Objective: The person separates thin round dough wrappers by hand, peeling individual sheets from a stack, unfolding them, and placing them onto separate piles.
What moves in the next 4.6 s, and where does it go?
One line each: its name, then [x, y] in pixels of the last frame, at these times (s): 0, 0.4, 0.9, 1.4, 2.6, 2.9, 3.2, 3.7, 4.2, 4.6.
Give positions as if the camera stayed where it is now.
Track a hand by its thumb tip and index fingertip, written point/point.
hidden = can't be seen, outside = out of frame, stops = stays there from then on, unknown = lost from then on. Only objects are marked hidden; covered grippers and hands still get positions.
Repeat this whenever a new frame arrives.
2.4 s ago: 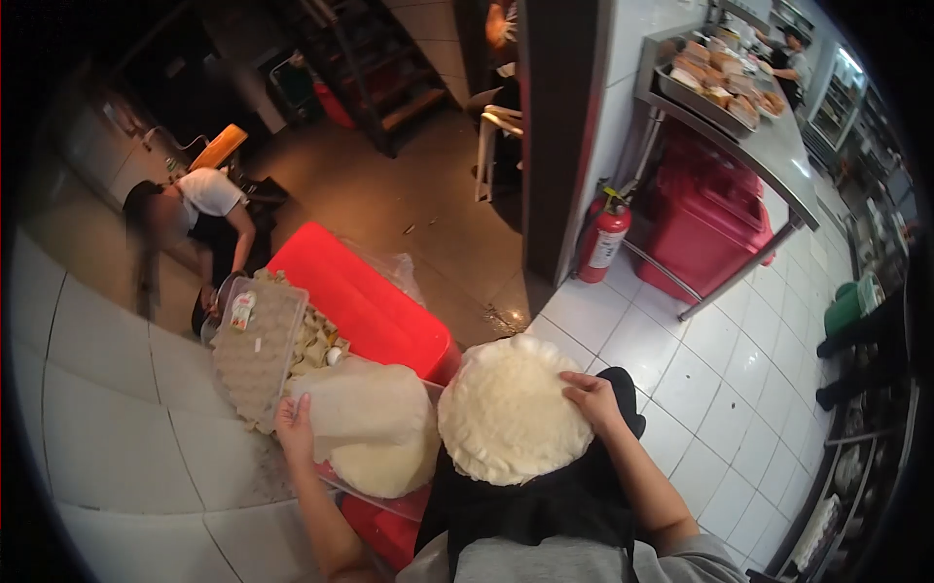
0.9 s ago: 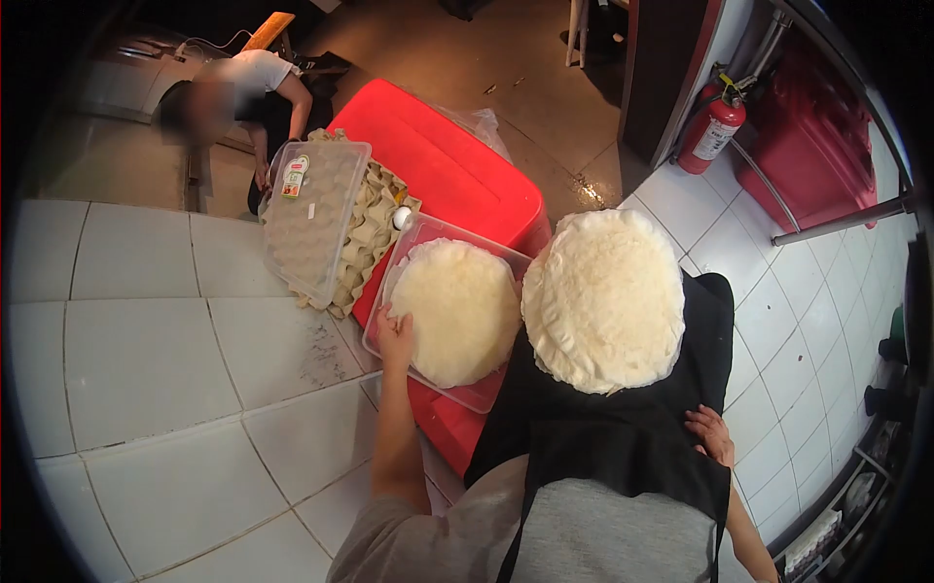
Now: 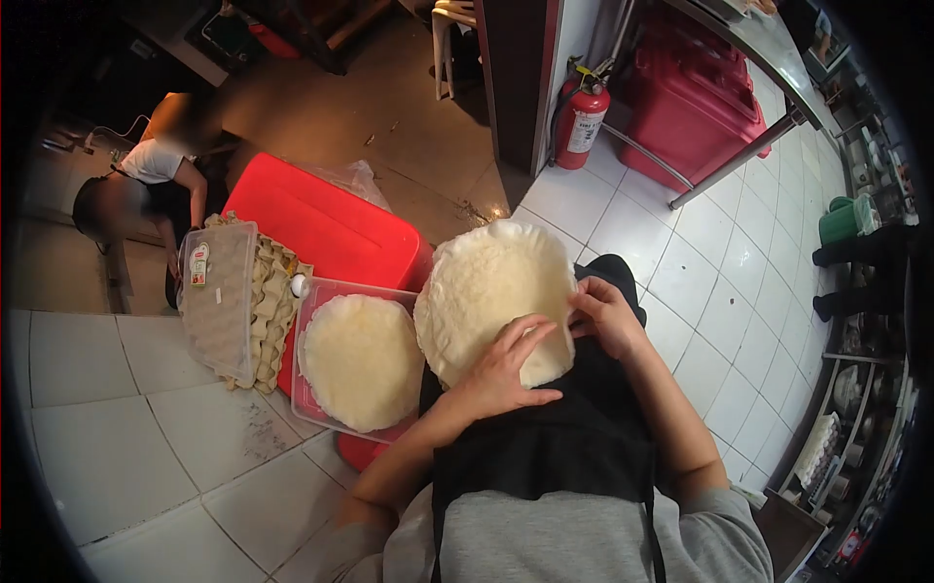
thin round dough wrapper: [493, 296] [485, 292] [482, 278] [487, 284] [438, 316] [415, 357] [428, 300] [441, 291] [464, 282] [456, 280]
thin stack of dough wrappers: [496, 303] [490, 302] [488, 298] [492, 303] [463, 323] [448, 348] [451, 294] [465, 295] [482, 294] [476, 294]
left hand: [555, 389]/[552, 323] [525, 331]/[525, 305] [521, 318]/[511, 283] [516, 327]/[512, 312] [506, 340]/[496, 337] [405, 311]/[396, 304] [512, 315]/[488, 285] [494, 295]/[490, 298] [478, 289]/[463, 279] [484, 271]/[478, 270]
right hand: [570, 295]/[573, 298] [551, 289]/[547, 278] [525, 325]/[523, 305] [527, 314]/[516, 332] [516, 322]/[489, 304] [483, 285]/[475, 277] [504, 311]/[495, 283] [504, 306]/[505, 297] [510, 313]/[496, 291] [522, 294]/[491, 277]

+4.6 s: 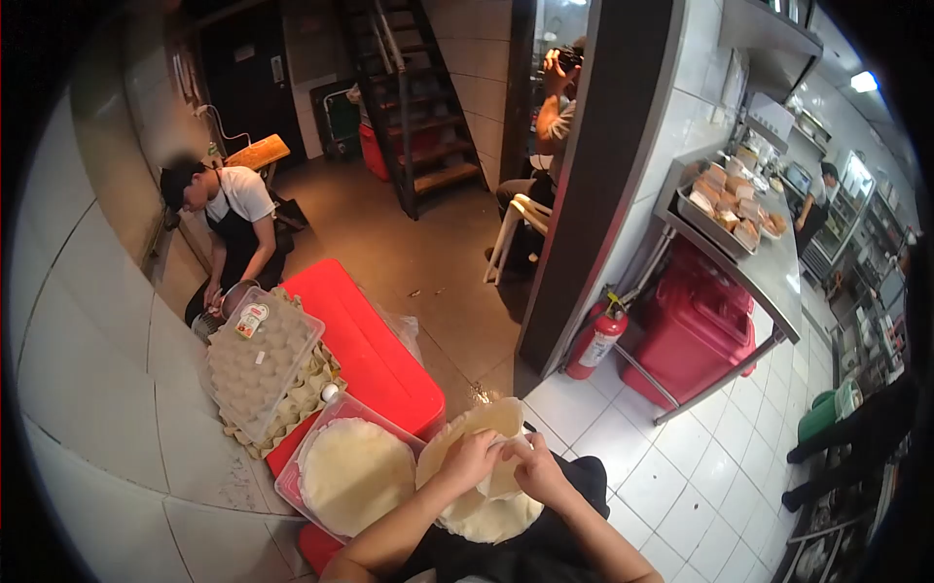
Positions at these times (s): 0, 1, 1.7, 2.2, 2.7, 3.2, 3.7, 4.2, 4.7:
thin round dough wrapper: [479, 445] [478, 462] [455, 469] [465, 483] [444, 468] [421, 430] [365, 461] [341, 462] [359, 476]
thin round dough wrapper: hidden hidden hidden hidden hidden [516, 441] [518, 458] stops
thin stack of dough wrappers: [486, 459] [486, 472] [471, 477] [480, 486] [477, 475] [517, 447] [518, 462] stops
left hand: [501, 444]/[496, 442] [496, 438]/[489, 433] [461, 432]/[458, 412] [486, 438]/[478, 425] [439, 442]/[440, 426] [378, 425]/[380, 432] [303, 440]/[310, 447] [313, 435]/[326, 437] [311, 467]/[310, 462]
right hand: [524, 467]/[507, 449] [523, 465]/[504, 445] [520, 482]/[492, 464] [524, 455]/[512, 446] [518, 456]/[505, 455] [563, 446]/[561, 427] [576, 451]/[575, 434] [567, 466]/[562, 450] [567, 465]/[563, 447]

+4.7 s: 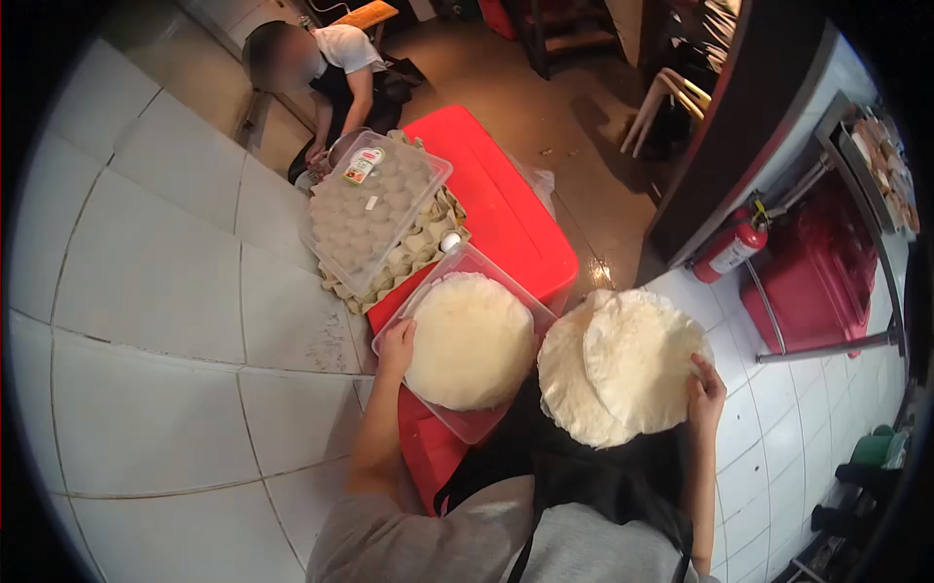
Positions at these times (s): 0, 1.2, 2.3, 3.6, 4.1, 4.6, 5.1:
thin round dough wrapper: [468, 341] [504, 346] stops
thin round dough wrapper: [644, 359] [616, 339] [618, 342] [622, 338] [623, 348] [626, 336] [623, 363]
thin stack of dough wrappers: [642, 361] [616, 352] [617, 357] [626, 356] [627, 359] [642, 352] [630, 371]
left hand: [416, 326]/[415, 320] [647, 385]/[649, 369] [631, 387]/[632, 386] [639, 364]/[641, 338] [642, 349]/[638, 341] [608, 332]/[598, 334] [643, 328]/[638, 324]
right hand: [693, 380]/[695, 358] [670, 376]/[661, 366] [646, 382]/[652, 373] [643, 393]/[649, 378] [651, 393]/[647, 371] [666, 381]/[669, 354] [641, 387]/[645, 368]

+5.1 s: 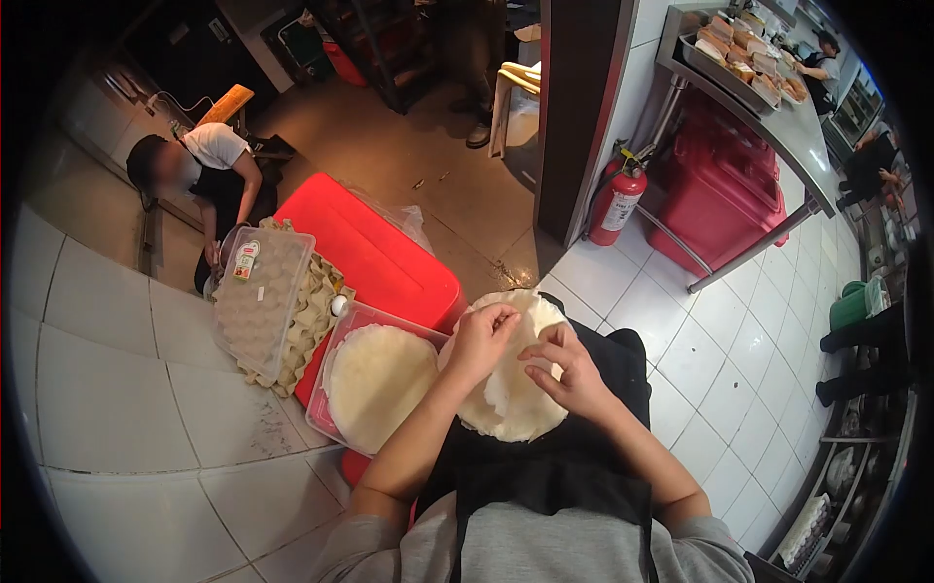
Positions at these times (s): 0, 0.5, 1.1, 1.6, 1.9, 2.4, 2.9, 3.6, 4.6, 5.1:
thin round dough wrapper: [508, 357] [497, 338] [515, 359] [487, 349] [505, 362] [517, 348] [510, 351] [471, 320] [441, 360] [410, 359]
thin stack of dough wrappers: [518, 361] [533, 342] [527, 362] [553, 347] [535, 362] [555, 347] [545, 354] [561, 320] [557, 339] [579, 333]
left hand: [517, 317]/[514, 316] [456, 302]/[458, 299] [512, 322]/[505, 322] [459, 326]/[461, 315] [494, 322]/[492, 311] [481, 304]/[473, 304] [471, 320]/[473, 311] [449, 303]/[447, 299] [395, 336]/[397, 329] [359, 335]/[363, 333]
right hand: [530, 372]/[526, 353] [558, 354]/[548, 328] [552, 349]/[538, 327] [577, 330]/[569, 315] [548, 356]/[528, 345] [565, 314]/[552, 297] [552, 333]/[534, 313] [592, 316]/[582, 284] [604, 318]/[601, 287] [635, 309]/[637, 275]

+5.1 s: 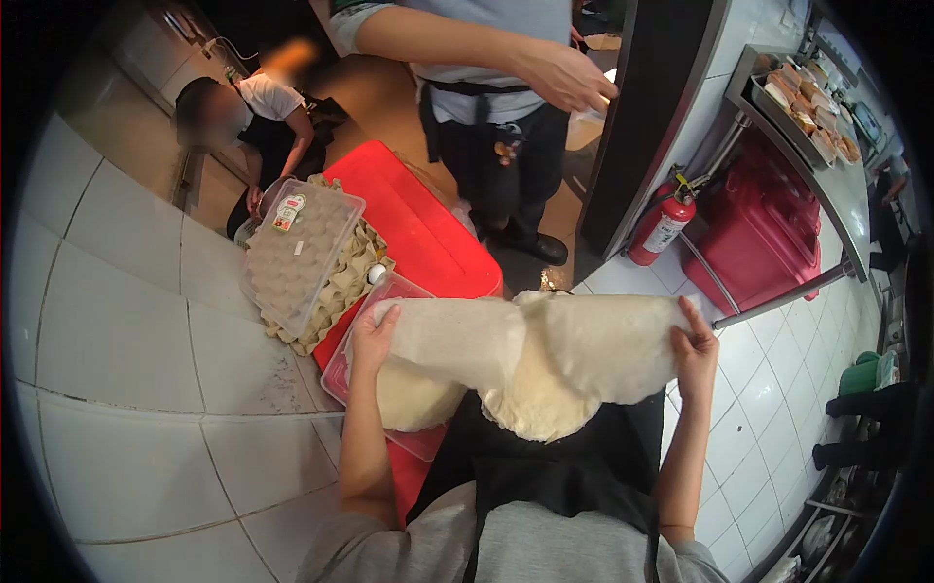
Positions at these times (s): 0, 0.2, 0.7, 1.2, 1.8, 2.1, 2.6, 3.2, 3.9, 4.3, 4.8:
thin round dough wrapper: [445, 340] [409, 341] [408, 353] [410, 364] [413, 359] [413, 359] [413, 359] [413, 359] [413, 359] hidden hidden
thin stack of dough wrappers: [616, 345] [637, 358] [624, 359] [586, 353] [539, 355] [551, 355] [547, 350] [568, 356] [577, 352] stops
left hand: [397, 307]/[401, 306] [376, 312]/[377, 321] [358, 333]/[368, 334] [363, 349]/[348, 337] [458, 305]/[492, 306] [521, 338]/[514, 307] [583, 364]/[586, 337] [588, 421]/[603, 418] [572, 370]/[575, 352] [580, 349]/[577, 333] [586, 372]/[588, 352]
right hand: [673, 332]/[680, 300] [662, 342]/[665, 307] [640, 352]/[636, 318] [610, 365]/[601, 331] [614, 347]/[610, 331] [605, 360]/[604, 347] [594, 360]/[587, 352] [614, 336]/[600, 333] [570, 375]/[566, 361] [572, 369]/[568, 347] [585, 356]/[579, 350]

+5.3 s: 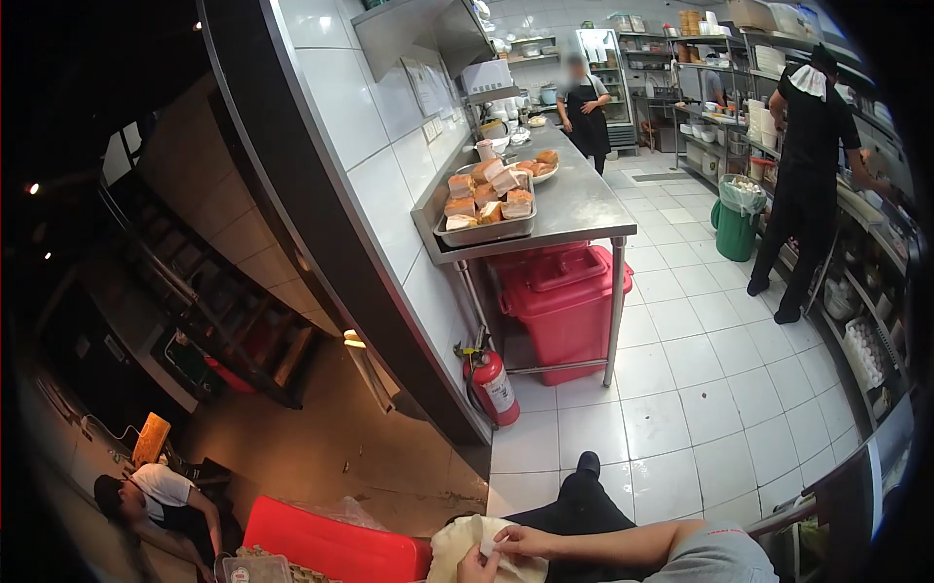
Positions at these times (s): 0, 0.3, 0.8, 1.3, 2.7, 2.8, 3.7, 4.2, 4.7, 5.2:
thin stack of dough wrappers: [482, 549] [483, 554] [485, 554] [484, 558] [487, 559] [486, 558] [480, 554] [475, 564] [459, 563] [463, 566]
left hand: [495, 552]/[490, 546] [488, 551]/[487, 548] [488, 555]/[491, 548] [483, 554]/[487, 551] [510, 568]/[509, 562] [504, 565]/[503, 559] [499, 561]/[485, 540] [490, 558]/[474, 540] [416, 581]/[407, 560] [512, 555]/[497, 542]
right hand: [494, 549]/[494, 545] [499, 550]/[496, 547] [500, 552]/[497, 548] [494, 549]/[490, 545] [494, 536]/[495, 538] [493, 537]/[493, 538] [490, 544]/[478, 539] [494, 536]/[484, 534] [504, 528]/[493, 528] [504, 541]/[503, 539]

